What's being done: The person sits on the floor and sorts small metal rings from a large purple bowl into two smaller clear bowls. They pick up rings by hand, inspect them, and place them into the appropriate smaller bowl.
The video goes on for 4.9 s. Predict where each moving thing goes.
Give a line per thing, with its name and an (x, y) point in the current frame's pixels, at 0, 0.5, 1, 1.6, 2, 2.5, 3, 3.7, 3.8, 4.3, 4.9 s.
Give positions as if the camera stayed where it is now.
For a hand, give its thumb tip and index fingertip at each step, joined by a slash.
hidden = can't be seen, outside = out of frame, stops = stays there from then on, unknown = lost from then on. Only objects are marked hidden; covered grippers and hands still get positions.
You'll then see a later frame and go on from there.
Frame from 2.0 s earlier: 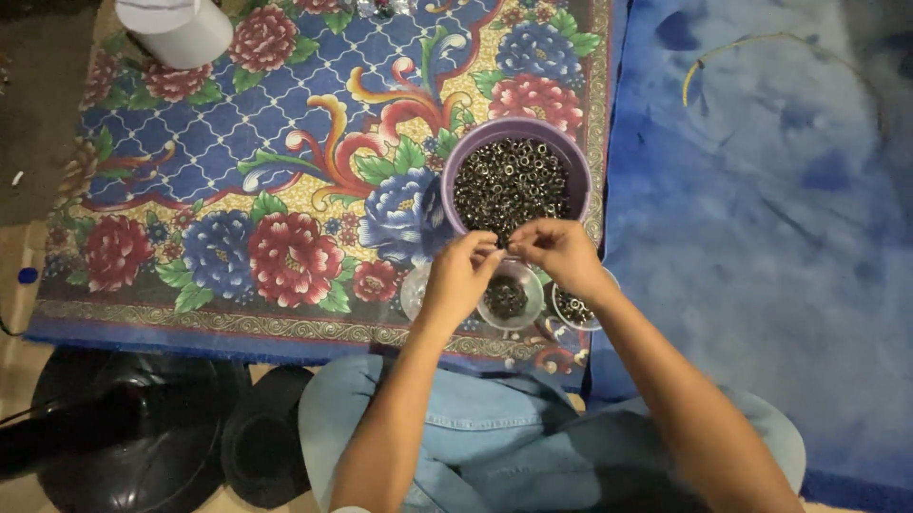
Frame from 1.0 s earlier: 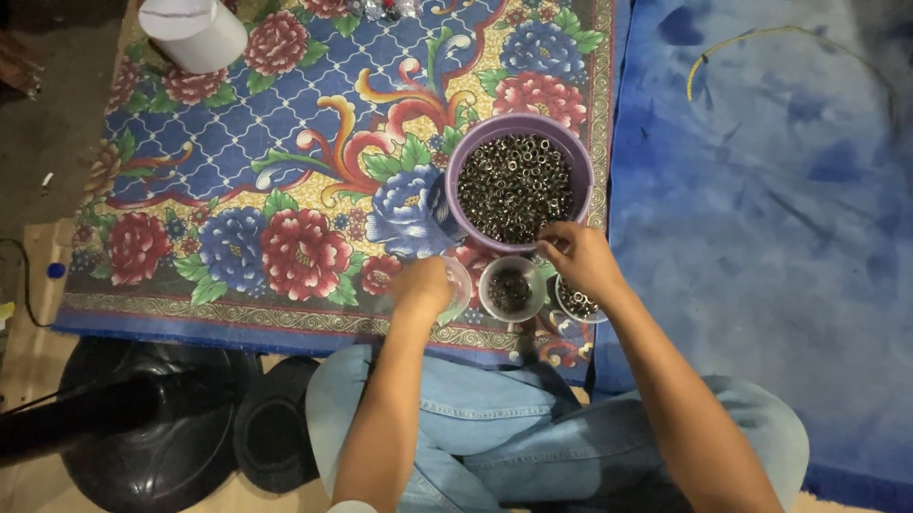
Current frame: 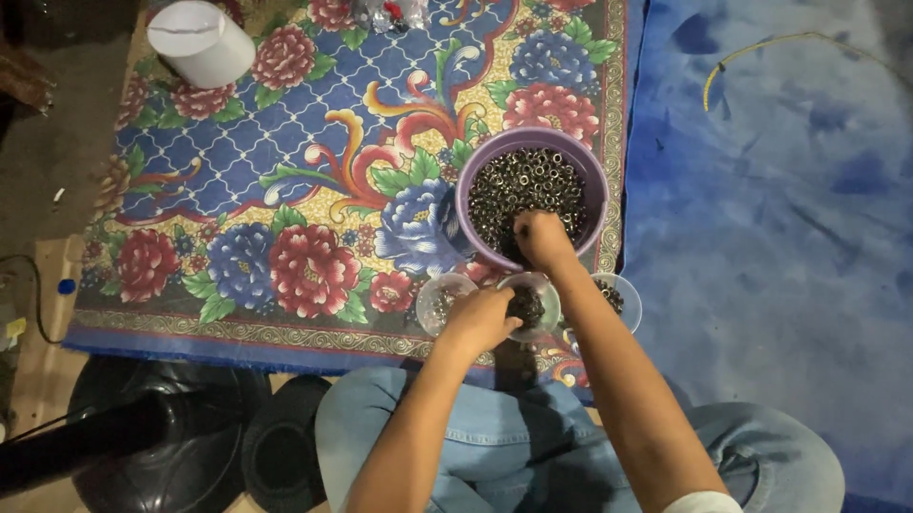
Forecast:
small metal ring: hidden hidden hidden (534, 257) (552, 269) hidden hidden hidden hidden hidden hidden
left hand: (517, 321)/(511, 298) (517, 319)/(511, 297) (515, 318)/(510, 297) (534, 274)/(530, 258) (549, 281)/(558, 270) (542, 286)/(546, 275) (532, 309)/(534, 307) (519, 295)/(526, 290) (520, 284)/(522, 277) (511, 230)/(518, 232) (519, 266)/(519, 253)
right hand: (519, 235)/(514, 232) (512, 243)/(513, 231) (511, 237)/(510, 232) (536, 261)/(534, 254) (558, 271)/(551, 271) (573, 270)/(570, 259) (570, 278)/(567, 261) (556, 295)/(547, 285) (554, 298)/(543, 288) (561, 279)/(550, 269) (551, 275)/(540, 260)

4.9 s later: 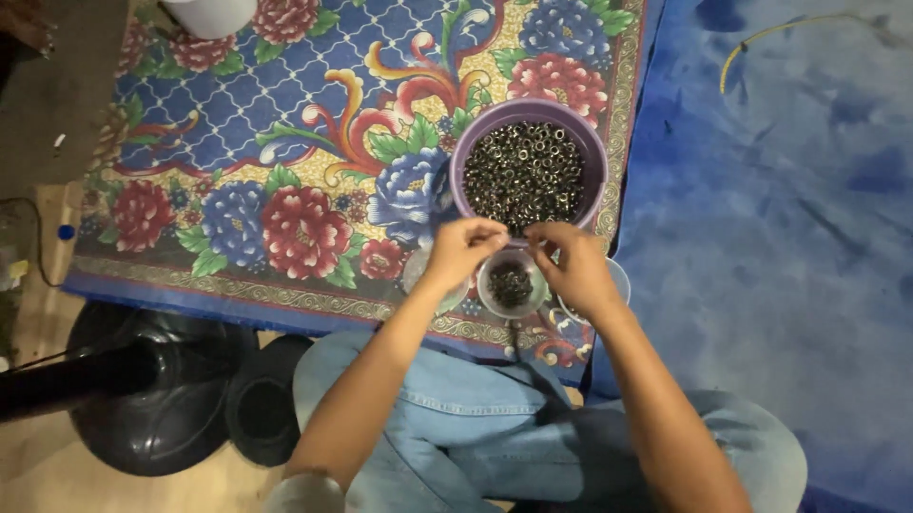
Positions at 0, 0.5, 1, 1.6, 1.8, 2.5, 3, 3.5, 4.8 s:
small metal ring: (509, 235) (520, 232) (520, 224) (514, 223) (514, 224) (523, 230) (498, 210) (442, 180) (432, 173)
left hand: (504, 239)/(506, 225) (521, 238)/(520, 225) (510, 221)/(514, 210) (511, 227)/(509, 212) (512, 233)/(508, 211) (523, 245)/(522, 222) (499, 221)/(495, 197) (447, 188)/(432, 168) (439, 182)/(426, 163)
right hand: (534, 250)/(525, 234) (521, 243)/(523, 230) (542, 227)/(541, 226) (536, 242)/(538, 226) (524, 255)/(520, 245) (536, 233)/(522, 234) (510, 250)/(506, 247) (442, 264)/(439, 264) (450, 276)/(451, 272)

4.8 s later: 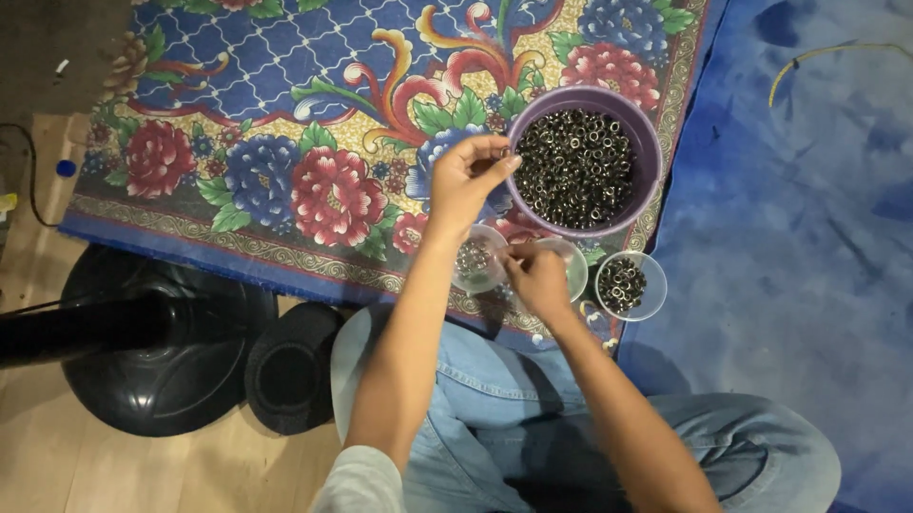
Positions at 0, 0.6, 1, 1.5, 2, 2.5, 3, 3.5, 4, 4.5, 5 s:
small metal ring: (512, 151) (595, 248) hidden hidden hidden hidden hidden hidden hidden hidden hidden
left hand: (520, 161)/(506, 140) (592, 257)/(612, 246) (555, 230)/(561, 219) (562, 193)/(565, 187) (558, 188)/(561, 187) (556, 190)/(557, 188) (576, 260)/(578, 257) (563, 268)/(564, 259) (562, 252)/(561, 247) (563, 245)/(563, 242) (565, 243)/(566, 240)
right hand: (497, 260)/(497, 256) (599, 254)/(597, 248) (651, 270)/(644, 260) (650, 260)/(656, 247) (648, 261)/(649, 242) (643, 259)/(646, 244) (597, 257)/(588, 242) (624, 262)/(617, 255) (624, 280)/(631, 282) (626, 272)/(626, 270) (626, 274)/(621, 273)

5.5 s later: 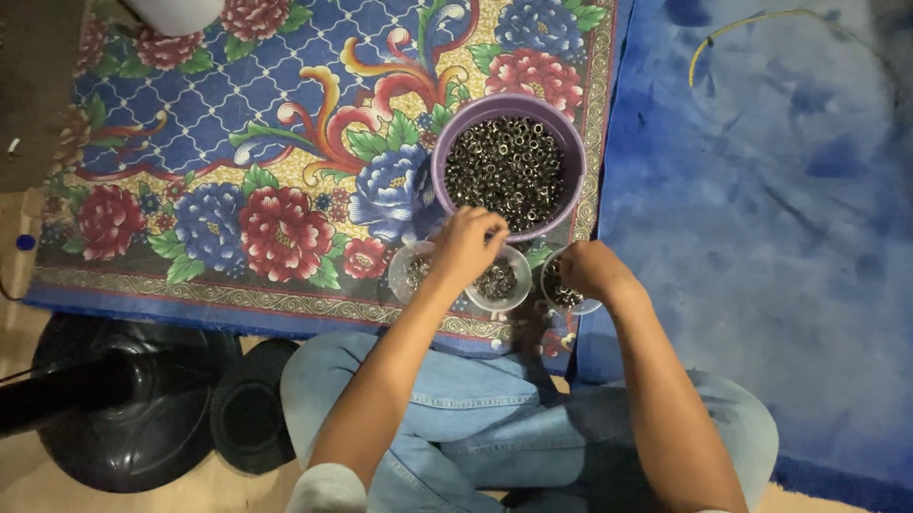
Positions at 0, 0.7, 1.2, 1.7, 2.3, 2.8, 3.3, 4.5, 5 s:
small metal ring: hidden hidden hidden (495, 248) (514, 246) hidden hidden hidden hidden
small metal ring: hidden hidden hidden hidden hidden hidden hidden (477, 218) (516, 259)
left hand: (503, 237)/(506, 234) (509, 200)/(517, 194) (500, 194)/(495, 194) (494, 256)/(497, 251) (508, 253)/(515, 239) (504, 245)/(509, 233) (491, 218)/(495, 210) (492, 223)/(488, 214) (509, 265)/(509, 262)
right hand: (570, 273)/(567, 276) (559, 262)/(562, 262) (556, 264)/(556, 251) (532, 264)/(526, 254) (513, 249)/(512, 247) (555, 249)/(556, 242) (577, 257)/(573, 247) (557, 255)/(556, 238) (522, 265)/(516, 256)

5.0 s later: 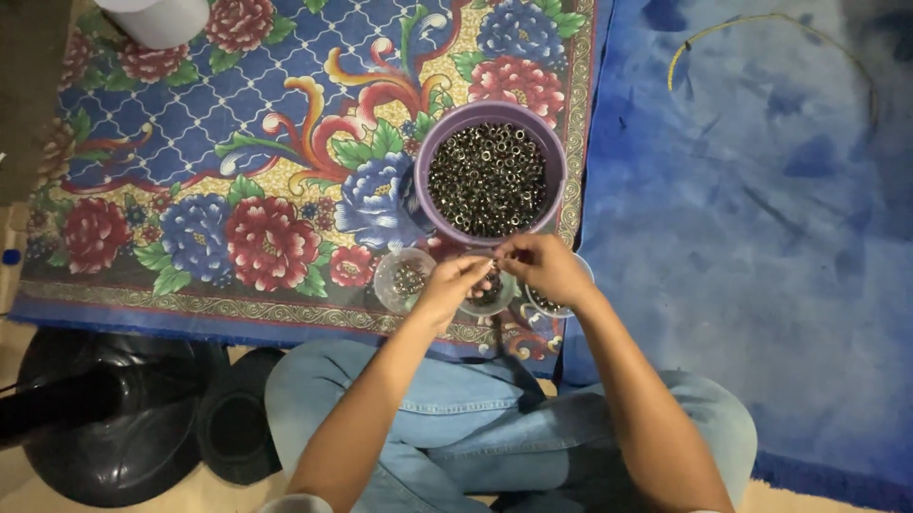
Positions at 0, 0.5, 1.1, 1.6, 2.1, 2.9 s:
left hand: (489, 267)/(490, 264) (493, 266)/(492, 262) (491, 199)/(493, 196) (493, 200)/(491, 197) (476, 190)/(475, 189) (410, 278)/(402, 275)
right hand: (501, 267)/(494, 258) (560, 271)/(551, 267) (555, 262)/(548, 250) (550, 262)/(547, 251) (549, 263)/(547, 250) (543, 266)/(545, 260)

